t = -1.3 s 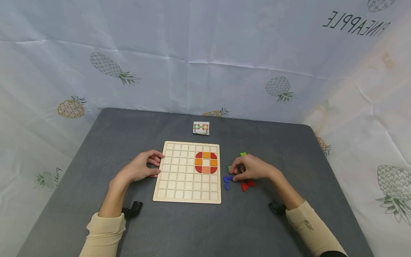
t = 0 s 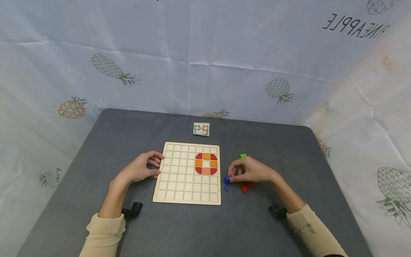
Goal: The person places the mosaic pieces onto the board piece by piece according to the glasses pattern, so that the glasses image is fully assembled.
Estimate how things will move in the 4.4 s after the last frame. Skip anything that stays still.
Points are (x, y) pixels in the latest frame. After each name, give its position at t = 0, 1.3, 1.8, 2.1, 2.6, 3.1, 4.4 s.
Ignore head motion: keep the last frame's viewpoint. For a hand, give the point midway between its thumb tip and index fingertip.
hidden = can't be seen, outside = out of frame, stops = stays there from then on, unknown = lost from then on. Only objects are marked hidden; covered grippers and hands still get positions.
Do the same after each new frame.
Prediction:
blue semicircle tile: (229, 178) (211, 180) stops
blue semicircle tile: (230, 178) (230, 178) (230, 178) (230, 178) (230, 178) (230, 178) (214, 188)
right hand: (230, 181) (211, 182) (211, 181) (213, 180) (227, 181) (230, 182) (213, 192)

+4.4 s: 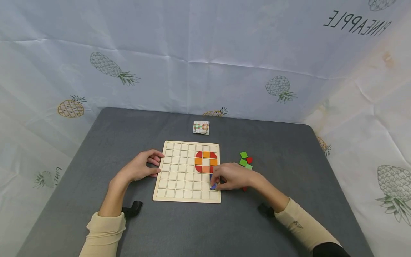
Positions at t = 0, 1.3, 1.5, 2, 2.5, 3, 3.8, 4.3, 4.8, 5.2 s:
blue semicircle tile: (226, 179) (226, 179) (227, 178) (227, 177) (224, 178) (209, 189) (206, 195) stops
right hand: (213, 191) (226, 181) (227, 180) (228, 180) (224, 182) (209, 192) (206, 199) (211, 191) (227, 171) (239, 160)

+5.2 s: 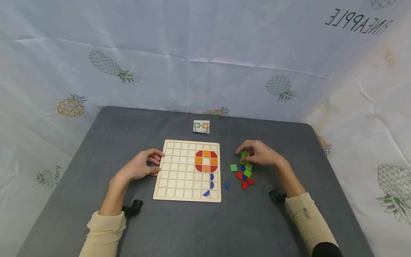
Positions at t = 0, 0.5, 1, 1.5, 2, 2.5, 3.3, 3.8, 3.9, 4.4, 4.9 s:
lime green square tile: (244, 153) (243, 152) (243, 151) (242, 149) (220, 154) (196, 158) (191, 160) stops
right hand: (240, 159) (244, 154) (243, 153) (242, 152) (219, 157) (195, 162) (190, 161) (206, 157) (212, 158) (231, 169) (233, 167)

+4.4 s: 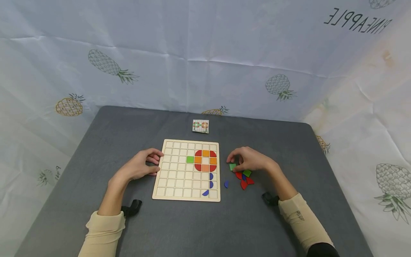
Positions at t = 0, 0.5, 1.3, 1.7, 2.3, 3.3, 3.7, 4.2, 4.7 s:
pale green square tile: (232, 166) (232, 164) (226, 161) (209, 158) (184, 158) stops
right hand: (230, 169) (232, 167) (226, 164) (209, 160) (182, 160) (197, 157) (225, 152) (247, 160) (249, 156)

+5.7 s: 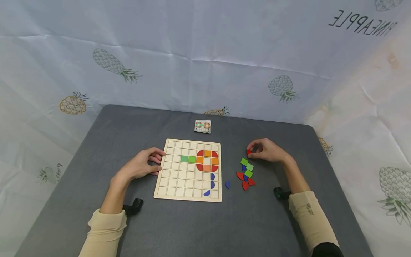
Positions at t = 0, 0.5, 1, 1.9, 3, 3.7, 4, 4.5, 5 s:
red quarter-circle tile: (249, 151) (228, 148) (198, 150) (184, 152) stops
lime green square tile: (245, 163) (245, 163) (245, 163) (245, 163) (245, 163) (245, 159) (245, 158) (245, 158) (229, 151)
right hand: (249, 155) (226, 152) (196, 152) (183, 153) (237, 160) (245, 161) (245, 160) (245, 160) (229, 154)

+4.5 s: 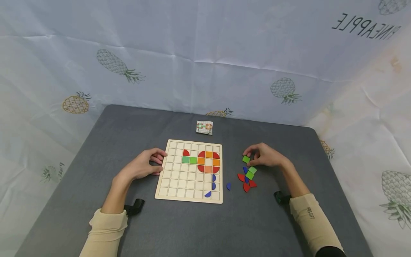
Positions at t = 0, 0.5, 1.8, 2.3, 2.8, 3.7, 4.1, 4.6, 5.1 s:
lime green square tile: (246, 159) (231, 153) (179, 152) stops
red quarter-circle tile: (241, 177) (241, 177) (241, 177) (241, 177) (241, 177) (241, 177) (238, 175) (237, 174) (227, 165)
right hand: (246, 162) (230, 155) (176, 153) (183, 150) (209, 156) (241, 178) (240, 176) (239, 176) (229, 168)

